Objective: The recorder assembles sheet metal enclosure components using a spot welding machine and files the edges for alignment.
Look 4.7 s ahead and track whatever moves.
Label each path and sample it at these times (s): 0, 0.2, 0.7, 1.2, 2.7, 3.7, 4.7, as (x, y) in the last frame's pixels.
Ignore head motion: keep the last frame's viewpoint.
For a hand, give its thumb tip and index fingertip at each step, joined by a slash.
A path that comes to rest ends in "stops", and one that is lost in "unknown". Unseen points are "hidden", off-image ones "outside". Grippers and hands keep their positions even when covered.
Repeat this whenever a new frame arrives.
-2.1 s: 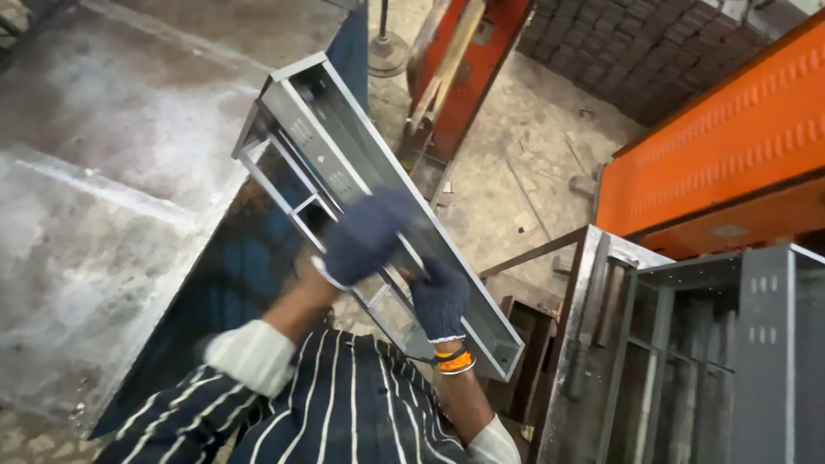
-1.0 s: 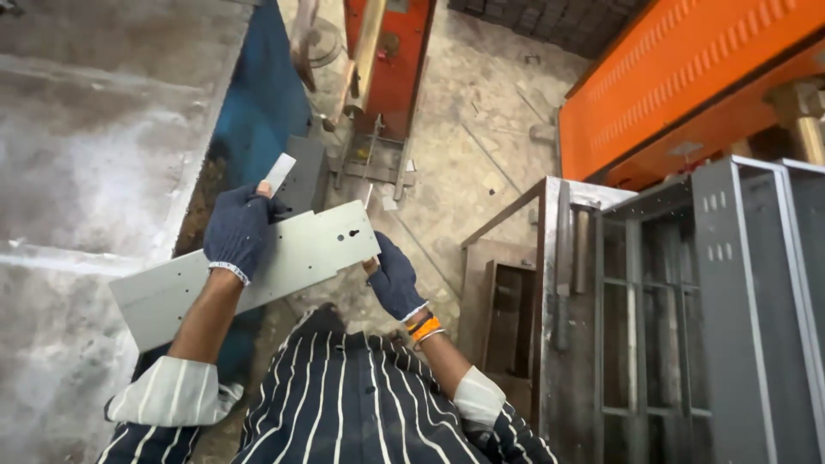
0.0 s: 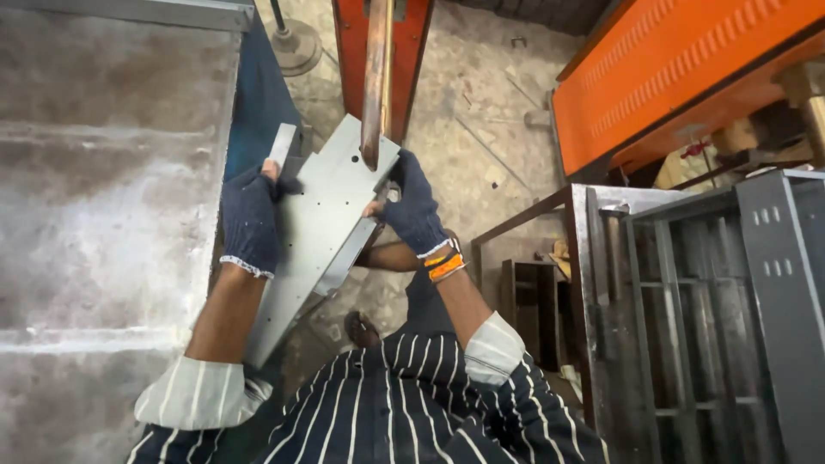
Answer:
grey sheet metal enclosure frame: (316, 232) (319, 230) (308, 250) (313, 257) (319, 261) (323, 260) (326, 269)
small flat metal strip: (280, 147) (289, 148) (317, 224) (413, 205) hidden (396, 199) hidden
left hand: (271, 163)/(293, 188) (281, 161)/(302, 189) (293, 221)/(303, 222) (317, 220)/(300, 173) (328, 212)/(325, 177) (326, 209)/(324, 177) (330, 220)/(324, 191)
right hand: (361, 214)/(388, 156) (364, 212)/(386, 153) (365, 234)/(392, 212) (426, 210)/(427, 204) (364, 220)/(393, 157) (361, 209)/(395, 163) (397, 192)/(390, 174)

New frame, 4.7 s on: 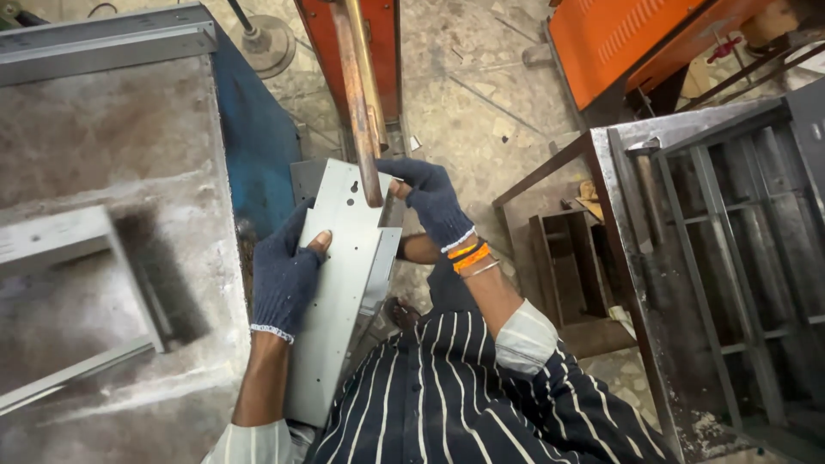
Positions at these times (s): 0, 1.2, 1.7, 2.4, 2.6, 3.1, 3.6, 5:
right hand: (389, 184)/(378, 166) (394, 190)/(384, 171) (394, 192)/(385, 177) (390, 185)/(382, 174) (391, 190)/(381, 177) (390, 191)/(381, 174) (395, 193)/(382, 176) (367, 232)/(388, 182)

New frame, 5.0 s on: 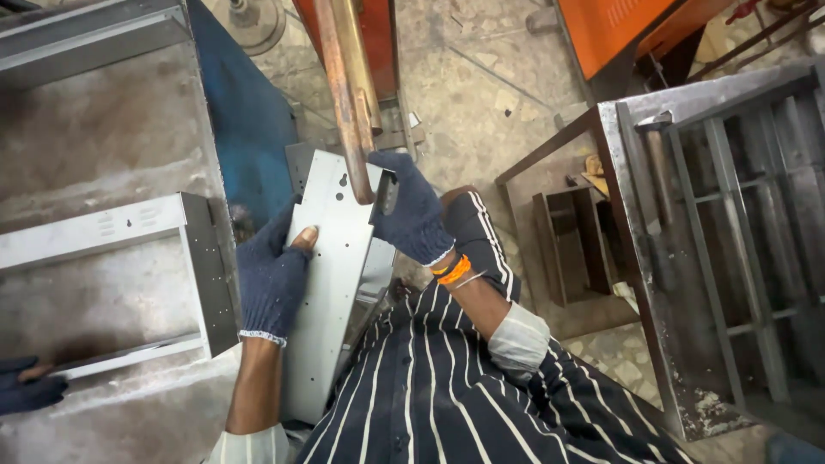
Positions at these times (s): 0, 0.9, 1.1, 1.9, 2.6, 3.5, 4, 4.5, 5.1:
grey sheet metal enclosure frame: (327, 277) (328, 275) (329, 274) (322, 281) (305, 286) (267, 272) (279, 297) (305, 356) (489, 411)
small flat metal strip: (383, 195) (384, 194) (383, 193) (385, 200) (374, 217) (385, 237) (384, 216) (422, 262) (560, 364)
left hand: (312, 232)/(295, 201) (311, 227)/(294, 198) (312, 229)/(296, 197) (311, 229)/(294, 194) (294, 217)/(286, 198) (281, 183)/(265, 200) (284, 224)/(274, 244) (294, 276)/(288, 291) (558, 382)/(556, 365)
right hand: (355, 212)/(375, 159) (358, 216)/(374, 158) (356, 218)/(375, 156) (359, 216)/(379, 160) (368, 230)/(375, 168) (367, 235)/(370, 197) (392, 220)/(385, 208) (432, 274)/(437, 271) (636, 386)/(627, 371)

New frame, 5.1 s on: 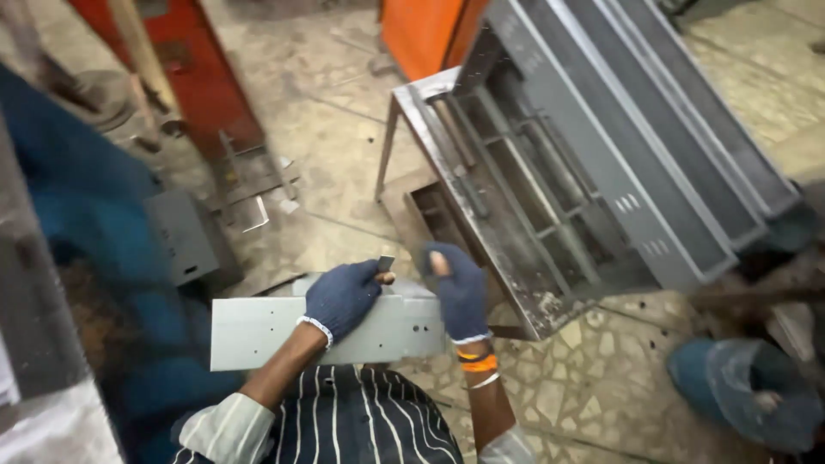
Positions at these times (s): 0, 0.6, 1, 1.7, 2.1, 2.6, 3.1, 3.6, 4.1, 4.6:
grey sheet metal enclosure frame: (333, 325) (440, 253) (501, 243) (620, 180) (611, 167) (592, 183) (588, 176) (589, 171) (603, 155) (590, 153)
small flat metal strip: (384, 266) (400, 136) (396, 105) hidden hidden hidden hidden hidden hidden (389, 193)
left hand: (383, 278)/(385, 270) (414, 153)/(418, 166) (406, 112)/(414, 116) (448, 166)/(445, 179) (489, 193)/(487, 203) (500, 194)/(501, 199) (500, 192)/(500, 195) (503, 192)/(502, 200) (473, 182)/(479, 188) (397, 182)/(411, 189)
right hand: (436, 255)/(429, 249) (485, 311)/(516, 304) (515, 250)/(545, 246) (608, 131)/(641, 126) (592, 123)/(616, 112) (581, 121)/(608, 109) (581, 114)/(607, 105) (579, 108)/(610, 96) (586, 107)/(624, 68) (481, 156)/(487, 136)

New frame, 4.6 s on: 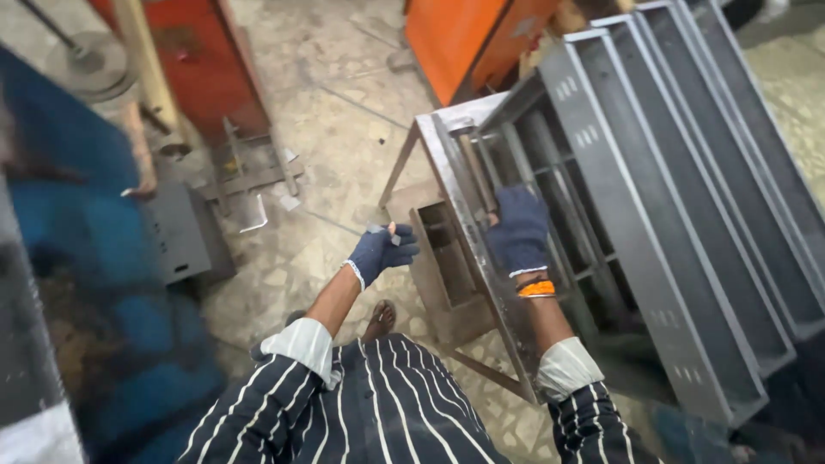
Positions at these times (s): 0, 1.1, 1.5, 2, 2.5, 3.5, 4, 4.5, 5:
grey sheet metal enclosure frame: hidden outside outside (46, 340) (276, 294) (243, 260) (229, 243) (228, 232) (231, 231)
small flat metal strip: (384, 233) outside (37, 315) (135, 302) (273, 285) (263, 291) (196, 237) (127, 183) (130, 181)
left hand: (394, 223)/(409, 231) outside (55, 317)/(54, 326) (226, 290)/(231, 275) (289, 296)/(305, 311) (271, 298)/(298, 295) (121, 233)/(126, 213) (123, 193)/(119, 172) (123, 200)/(117, 175)
right hand: (489, 216)/(498, 195) (12, 313)/(22, 299) (77, 328)/(82, 317) (235, 250)/(233, 253) (299, 245)/(279, 233) (226, 217)/(245, 160) (235, 254)/(203, 168) stops

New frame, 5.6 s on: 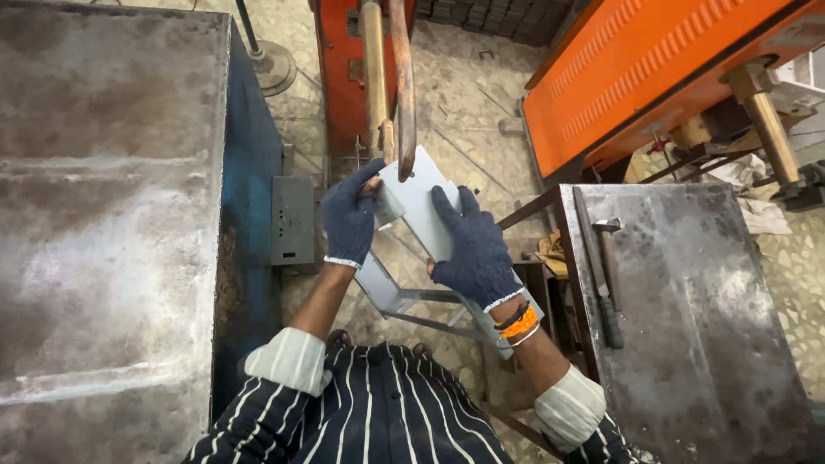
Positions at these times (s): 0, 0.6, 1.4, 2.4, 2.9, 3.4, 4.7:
grey sheet metal enclosure frame: (436, 251) (428, 252) (441, 262) (443, 258) (447, 253) (448, 252) (473, 226)
left hand: (373, 180)/(378, 162) (381, 191)/(379, 164) (412, 204)/(382, 167) (399, 208)/(378, 170) (402, 208)/(381, 169) (405, 210)/(380, 169) (420, 216)/(381, 175)
right hand: (433, 269)/(437, 188) (432, 270)/(435, 187) (432, 274)/(438, 195) (430, 270)/(435, 195) (430, 268)/(436, 195) (430, 265)/(437, 194) (464, 244)/(445, 181)

